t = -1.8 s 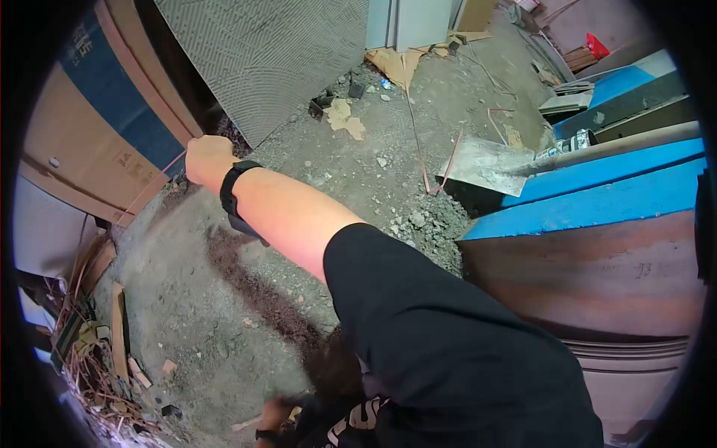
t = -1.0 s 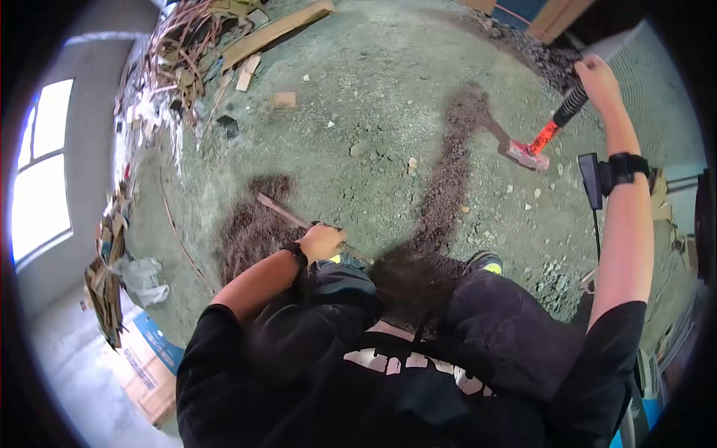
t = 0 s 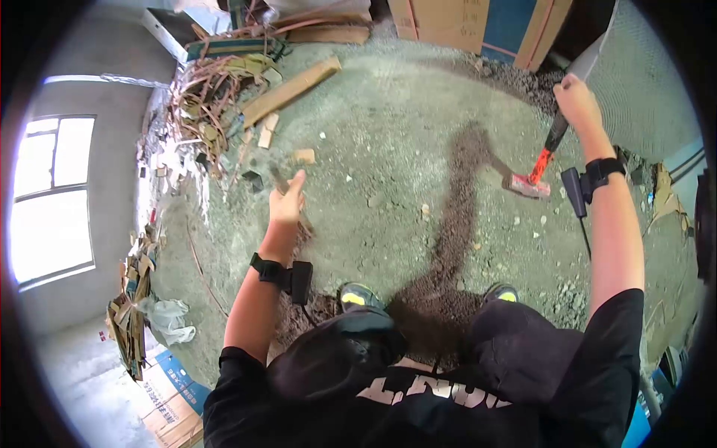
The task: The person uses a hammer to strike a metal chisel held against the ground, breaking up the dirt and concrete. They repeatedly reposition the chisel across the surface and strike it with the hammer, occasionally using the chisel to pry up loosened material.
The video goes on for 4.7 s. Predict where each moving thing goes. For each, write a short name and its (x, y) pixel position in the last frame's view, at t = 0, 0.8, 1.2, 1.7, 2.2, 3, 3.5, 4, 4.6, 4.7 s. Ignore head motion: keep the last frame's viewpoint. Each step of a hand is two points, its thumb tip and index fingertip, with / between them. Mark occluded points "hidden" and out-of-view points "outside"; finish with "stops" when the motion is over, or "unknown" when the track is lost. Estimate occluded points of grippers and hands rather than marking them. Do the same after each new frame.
sledgehammer with red and black handle: (544, 157) (557, 172) (547, 185) (531, 173) (554, 176) (562, 175) (565, 177) (550, 191) (534, 198) (519, 192)
long metal chisel: (288, 197) outside hidden (80, 97) (180, 91) (332, 123) (329, 128) (321, 132) (287, 155) (260, 157)
left hand: (300, 174)/(298, 192) outside unknown
right hand: (557, 86)/(565, 89) (567, 111)/(579, 111) (568, 109)/(573, 107) (554, 115)/(561, 116) (610, 146)/(615, 150) (606, 139)/(611, 142) (596, 137)/(598, 140) (581, 208)/(589, 206) (545, 215)/(548, 211) (528, 204)/(532, 200)

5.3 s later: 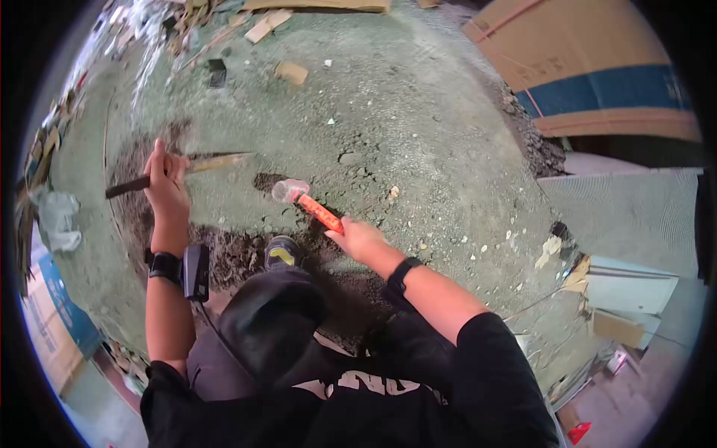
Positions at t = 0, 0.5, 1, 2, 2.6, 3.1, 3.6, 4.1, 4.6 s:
sledgehammer with red and black handle: (330, 221) (402, 234) (365, 223) (434, 239) (433, 246) (510, 250) (598, 282) (545, 283) (523, 276)
long metal chisel: (179, 171) (180, 161) (184, 167) (302, 174) (361, 194) (388, 251) (395, 243) (414, 225) (432, 208)
left hand: (157, 142)/(162, 169) (170, 126)/(175, 154) (166, 135)/(176, 162) (316, 134)/(306, 160) (396, 186)/(372, 208) (415, 272)/(401, 270) (416, 265)/(420, 259) (433, 237)/(430, 232) (448, 216)/(434, 213)
right hand: (328, 236)/(343, 227) (399, 244)/(420, 245) (362, 229)/(381, 235) (433, 248)/(448, 250) (416, 250)/(412, 239) (498, 253)/(506, 249) (606, 268)/(603, 260) (546, 266)/(545, 264) (516, 258)/(512, 263)

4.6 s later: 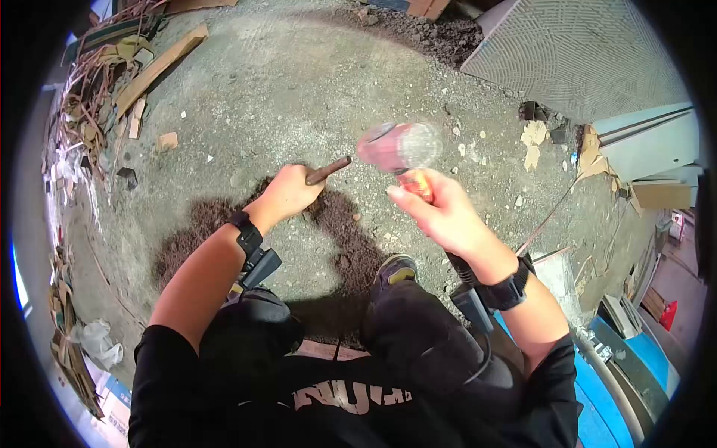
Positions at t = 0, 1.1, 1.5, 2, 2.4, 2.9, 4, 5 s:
sledgehammer with red and black handle: (434, 208) (450, 187) (442, 180) (452, 174) (414, 183) (445, 175) (431, 187) (435, 174)
long metal chisel: (300, 184) (292, 185) (290, 182) (283, 187) (280, 189) (277, 192) (279, 190) (291, 204)
left hand: (323, 180)/(312, 185) (313, 184)/(307, 187) (309, 181)/(300, 183) (305, 183)/(299, 186) (304, 184)/(296, 187) (299, 186)/(287, 192) (303, 190)/(292, 191) (335, 199)/(325, 191)
right hand: (394, 192)/(406, 199) (428, 163)/(441, 166) (409, 157)/(422, 158) (413, 145)/(440, 154) (379, 170)/(404, 169) (405, 153)/(432, 157) (394, 171)/(418, 172) (414, 174)/(425, 170)

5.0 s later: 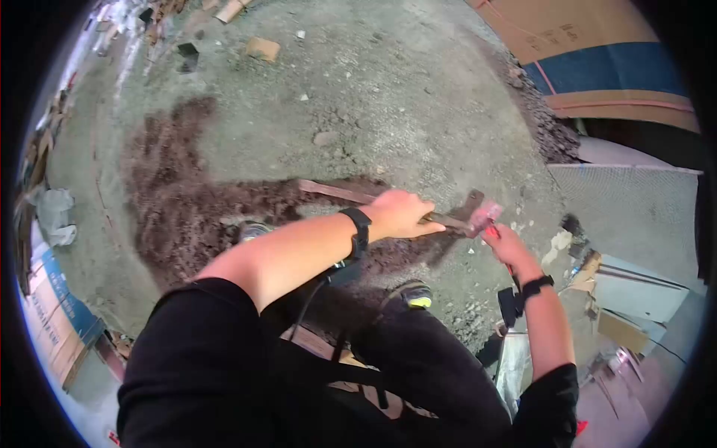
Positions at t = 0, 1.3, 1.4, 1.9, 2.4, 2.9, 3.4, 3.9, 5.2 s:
sledgehammer with red and black handle: (499, 242) (490, 281) (491, 277) (498, 265) (508, 266) (509, 271) (495, 253) (493, 250) (503, 254)
long metal chisel: (388, 205) (410, 181) (411, 182) (416, 199) (419, 194) (417, 191) (415, 190) (408, 185) (388, 191)
left hand: (440, 229)/(424, 212) (422, 195)/(407, 187) (420, 192)/(406, 187) (423, 210)/(409, 208) (423, 204)/(406, 203) (426, 199)/(416, 195) (423, 196)/(416, 194) (420, 193)/(418, 181) (420, 201)/(413, 195)
right hand: (485, 233)/(491, 233) (509, 246)/(503, 244) (515, 244)/(510, 241) (504, 237)/(501, 235) (513, 243)/(514, 238) (526, 242)/(523, 240) (502, 227)/(502, 225) (494, 226)/(492, 228) (497, 228)/(497, 224)

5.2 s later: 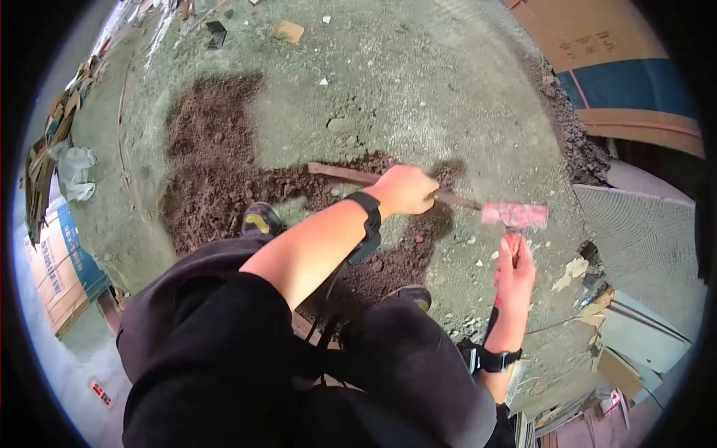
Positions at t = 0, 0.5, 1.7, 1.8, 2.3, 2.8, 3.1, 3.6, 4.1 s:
sledgehammer with red and black handle: (507, 272) (513, 273) (509, 271) (536, 272) (545, 283) (502, 266) (539, 276) (496, 266) (480, 291)
right hand: (506, 243)/(507, 238) (517, 245)/(513, 248) (509, 244)/(515, 240) (538, 246)/(543, 245) (541, 252)/(549, 250) (504, 238)/(518, 234) (535, 248)/(543, 243) (507, 246)/(517, 245) (478, 274)/(482, 273)

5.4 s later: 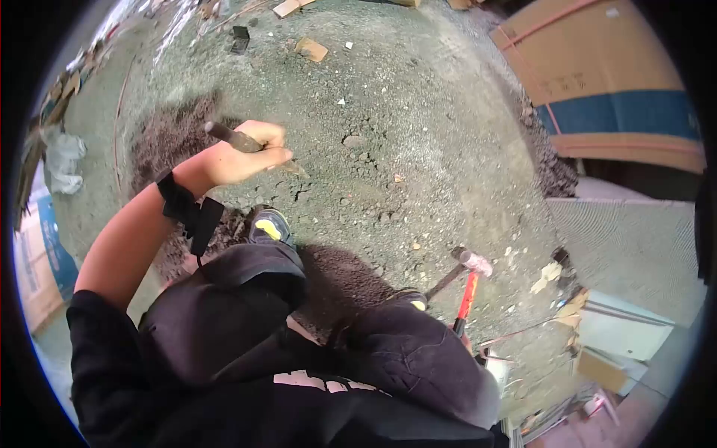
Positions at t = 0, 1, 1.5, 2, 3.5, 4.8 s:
sledgehammer with red and black handle: (466, 304) (483, 270) (494, 246) (499, 247) (507, 269) (510, 267)
long metal chisel: (255, 148) (301, 164) (322, 172) (293, 163) (239, 143) (274, 187)

